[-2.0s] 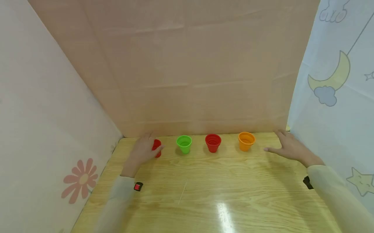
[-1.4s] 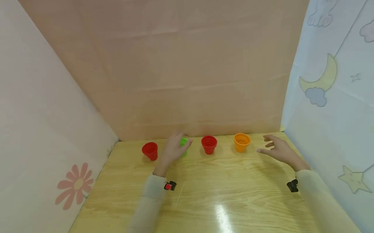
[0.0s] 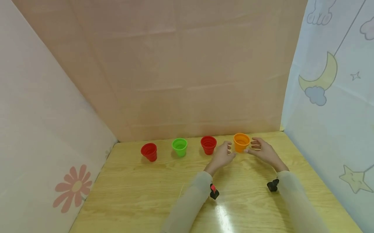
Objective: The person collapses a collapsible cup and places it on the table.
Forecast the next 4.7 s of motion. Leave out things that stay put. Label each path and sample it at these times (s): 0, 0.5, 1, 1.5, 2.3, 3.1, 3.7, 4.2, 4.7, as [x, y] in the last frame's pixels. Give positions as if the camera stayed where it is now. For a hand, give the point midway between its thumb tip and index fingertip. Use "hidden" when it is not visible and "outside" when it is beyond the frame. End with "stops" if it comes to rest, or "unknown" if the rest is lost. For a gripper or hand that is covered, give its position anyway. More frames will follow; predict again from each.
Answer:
orange collapsible cup: [241, 142] [241, 142] [241, 141] [242, 141] [242, 140] [225, 146] [203, 159] [196, 164] [196, 165]
left hand: [237, 149] [241, 144] [245, 143] [245, 142] [243, 140] [226, 148] [202, 161] [195, 166] [196, 166]
right hand: [253, 144] [252, 144] [250, 143] [250, 143] [251, 142] [233, 149] [209, 161] [203, 166] [203, 168]

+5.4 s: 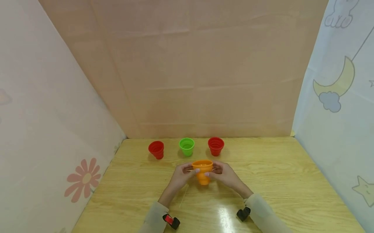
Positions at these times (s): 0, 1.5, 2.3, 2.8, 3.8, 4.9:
orange collapsible cup: [203, 172] [205, 178] [208, 178] [207, 177] [208, 171] [207, 175]
left hand: [202, 169] [203, 175] [206, 177] [203, 174] [203, 172] [206, 173]
right hand: [209, 172] [214, 171] [217, 170] [216, 171] [218, 171] [214, 172]

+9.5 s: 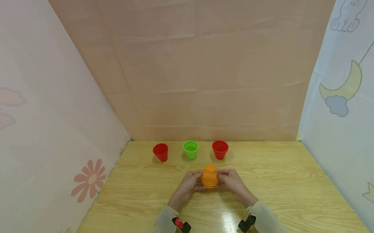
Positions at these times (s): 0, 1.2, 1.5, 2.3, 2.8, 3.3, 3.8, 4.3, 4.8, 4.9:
orange collapsible cup: [210, 176] [210, 171] [209, 168] [210, 167] [211, 170] [209, 170] [208, 169] [211, 172] [209, 168] [208, 168]
left hand: [208, 175] [209, 171] [208, 170] [209, 168] [212, 174] [210, 173] [208, 172] [212, 175] [207, 170] [207, 170]
right hand: [219, 177] [219, 171] [218, 170] [218, 170] [218, 172] [217, 172] [215, 173] [216, 175] [218, 169] [218, 169]

